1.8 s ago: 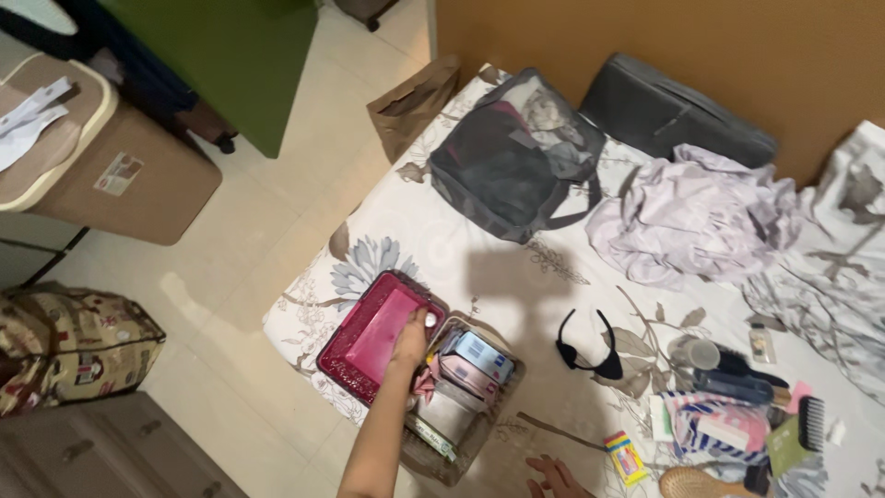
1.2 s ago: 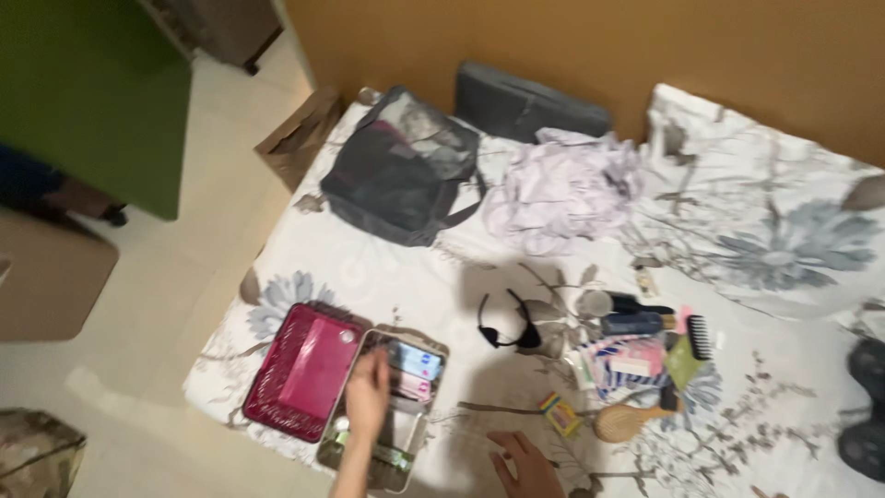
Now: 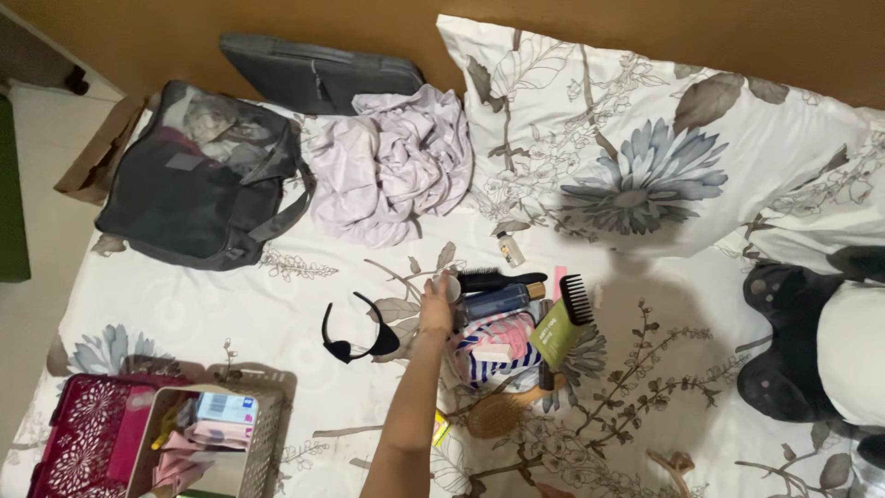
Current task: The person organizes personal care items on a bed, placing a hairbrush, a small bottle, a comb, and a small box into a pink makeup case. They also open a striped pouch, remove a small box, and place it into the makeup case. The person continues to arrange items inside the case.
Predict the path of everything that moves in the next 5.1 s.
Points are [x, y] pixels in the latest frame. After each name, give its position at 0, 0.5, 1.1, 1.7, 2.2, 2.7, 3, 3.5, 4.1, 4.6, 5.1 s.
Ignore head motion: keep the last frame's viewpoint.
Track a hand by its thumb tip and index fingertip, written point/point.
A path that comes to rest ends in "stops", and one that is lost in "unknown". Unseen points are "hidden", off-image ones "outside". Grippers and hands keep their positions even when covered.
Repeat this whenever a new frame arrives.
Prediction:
container with round translucent cap: [447, 288] [407, 377] outside outside outside outside outside outside outside [126, 404] [140, 387]
left hand: [453, 304]/[446, 266] [424, 393]/[392, 348] outside outside outside outside outside outside [96, 490]/[27, 479] [181, 397]/[151, 373] [188, 403]/[149, 378]
right hand: [531, 476]/[535, 460] [504, 460]/[516, 431] outside/[323, 473] outside outside outside outside/[207, 472] outside outside/[271, 453] [335, 472]/[340, 434] [340, 486]/[335, 460]

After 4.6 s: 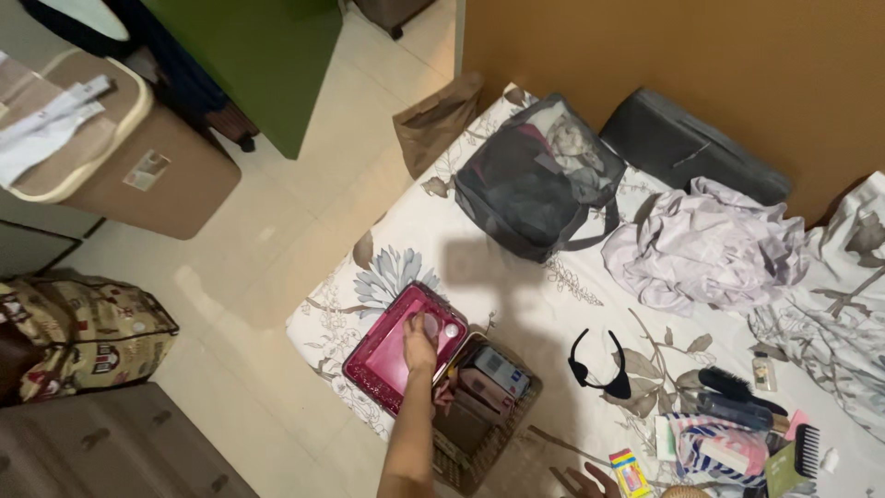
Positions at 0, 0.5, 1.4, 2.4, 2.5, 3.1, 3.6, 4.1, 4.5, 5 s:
pink and blue striped pouch: [708, 445] [708, 445] [708, 445] [707, 431] [695, 430] [624, 384] [616, 384] stops
wooden hairbrush: [684, 492] [684, 492] [684, 492] [684, 492] [684, 492] [684, 492] [697, 488] outside [588, 471] [391, 353]
left hand: [433, 336]/[422, 306] [432, 343]/[417, 309] [574, 450]/[583, 425] [662, 413]/[662, 416] [652, 410]/[654, 417] [592, 389]/[585, 390] [589, 494]/[584, 478] outside/[630, 461] [594, 489]/[568, 446] [393, 364]/[366, 347]
right hand: [560, 475]/[571, 445] [560, 490]/[561, 464] outside outside outside outside [695, 481]/[688, 447] outside/[709, 474] outside/[619, 441] [579, 465]/[599, 427]

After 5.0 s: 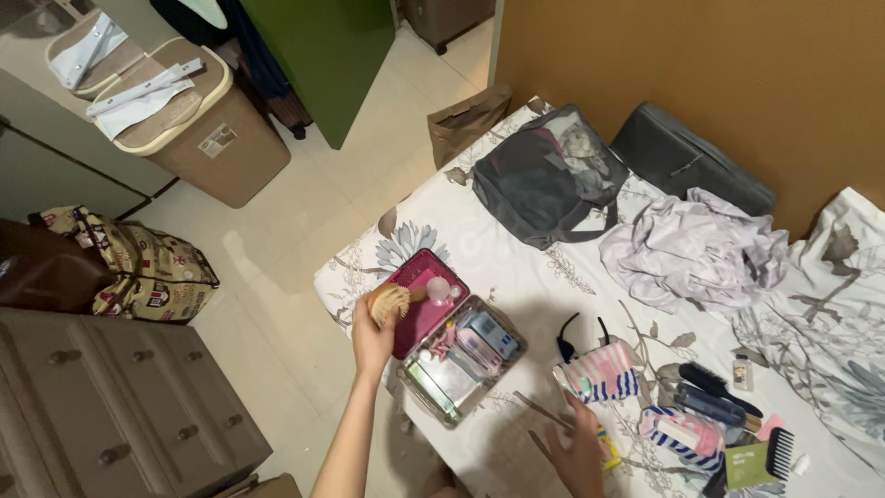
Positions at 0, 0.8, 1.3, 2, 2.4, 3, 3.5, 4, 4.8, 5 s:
wooden hairbrush: [394, 302] [424, 261] [400, 269] [423, 324] [403, 304] [412, 291] stops
left hand: [394, 308]/[374, 292] [424, 270]/[418, 245] [399, 278]/[392, 252] [425, 345]/[425, 334] [384, 322]/[385, 315] [394, 306]/[395, 300] [384, 304]/[388, 285] [518, 372]/[521, 371] [708, 413]/[714, 385] [699, 407]/[707, 387]
right hand: [546, 424]/[569, 393] [519, 437]/[535, 409] [510, 418]/[524, 393] [440, 369]/[444, 365] [472, 401]/[474, 393] [486, 426]/[489, 426] [489, 433]/[490, 435] [566, 458]/[560, 435] outside outside

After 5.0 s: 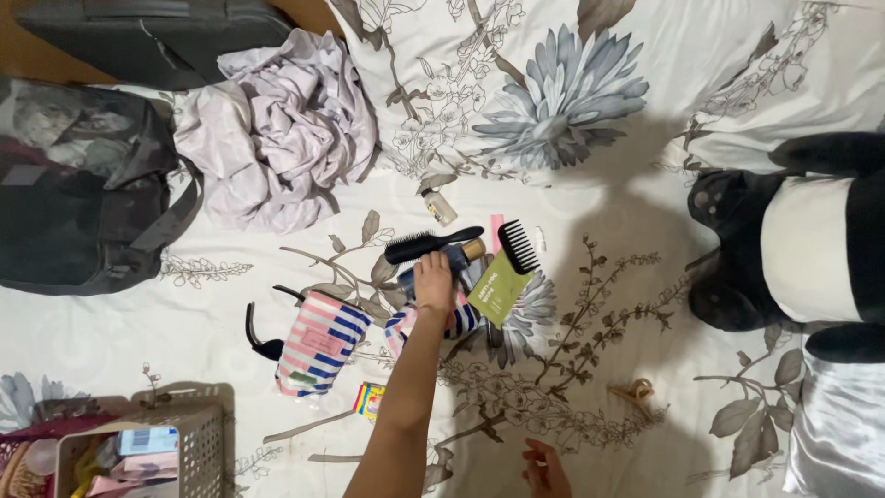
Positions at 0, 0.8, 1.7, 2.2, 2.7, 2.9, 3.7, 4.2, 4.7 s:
blue bottle with gold cap: [449, 261] [391, 296] outside outside [118, 465] [127, 457] [95, 464] [77, 482] [103, 463]
left hand: [446, 275]/[440, 251] [397, 327]/[371, 290] outside outside [135, 476]/[104, 460] [136, 471]/[111, 445] outside/[57, 455] [49, 459]/[50, 435] [86, 467]/[87, 438]
right hand: [532, 452]/[530, 439] [482, 409]/[477, 397] outside/[154, 494] outside/[226, 487] outside/[287, 477] outside/[287, 475] outside/[294, 476] outside/[80, 476] [129, 489]/[99, 481]

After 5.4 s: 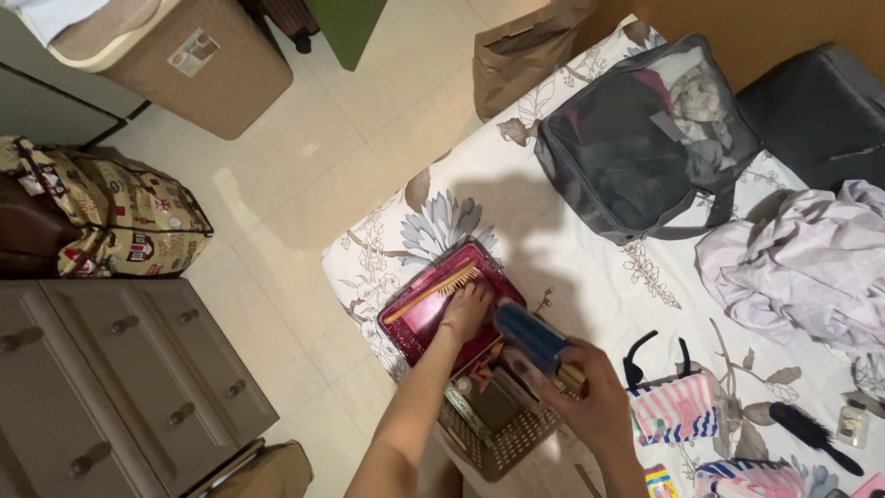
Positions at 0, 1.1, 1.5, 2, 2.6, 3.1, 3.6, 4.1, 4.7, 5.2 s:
pink and blue striped pouch: [673, 411] [673, 411] [673, 411] [673, 411] [673, 411] [673, 411] [673, 411] [673, 411] [673, 411] [676, 389]
blue bottle with gold cap: [539, 344] [486, 286] [484, 286] [495, 290] [492, 295] [504, 298] [492, 309] [484, 303] [529, 328] [529, 328]
left hand: [476, 314]/[489, 285] [404, 320]/[404, 300] [416, 315]/[418, 291] [497, 305]/[494, 273] [490, 303]/[498, 280] [476, 307]/[477, 271] [496, 331]/[470, 295] [485, 317]/[472, 298] [618, 435]/[614, 450] [662, 402]/[661, 407]
right hand: [540, 379]/[563, 356] [481, 303]/[485, 274] [480, 302]/[481, 274] [510, 314]/[516, 290] [493, 331]/[500, 319] [488, 326]/[488, 310] [549, 403]/[555, 397] [618, 489]/[623, 475] outside outside

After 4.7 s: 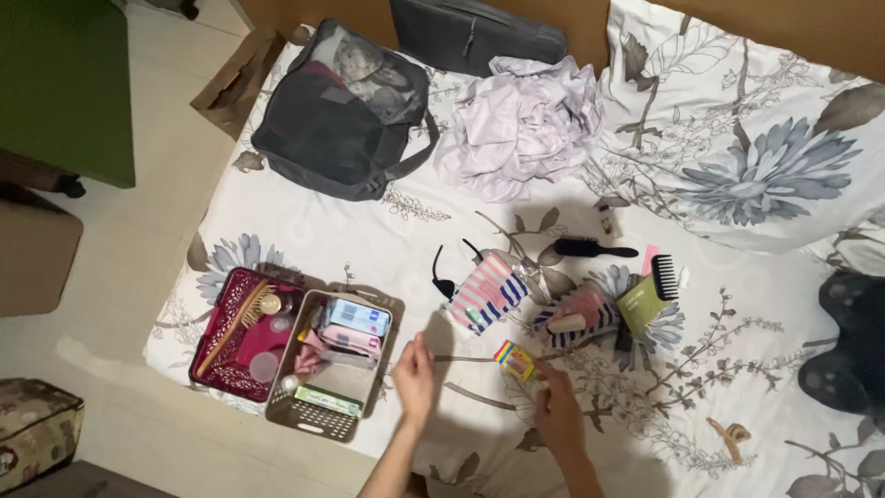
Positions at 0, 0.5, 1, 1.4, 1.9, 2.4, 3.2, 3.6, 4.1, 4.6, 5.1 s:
pink and blue striped pouch: [484, 295] [479, 285] [482, 342] [482, 366] [439, 356] [424, 398] [428, 452] [412, 463] [382, 423] [328, 401] [232, 334]
left hand: [421, 345]/[430, 358] [467, 300]/[471, 305] [490, 375]/[502, 365] [433, 423]/[451, 400] [375, 394]/[386, 368] [345, 409]/[367, 371] [390, 487]/[389, 422] outside/[347, 478] outside/[323, 486] [263, 496]/[237, 496] [336, 467]/[338, 466]
right hand: [545, 394]/[540, 366] [581, 438]/[574, 418] [518, 404]/[545, 344] [511, 363]/[505, 345] [455, 411]/[507, 319] [463, 453]/[455, 458] outside outside outside/[416, 496] [411, 494]/[394, 495] [387, 387]/[378, 355]

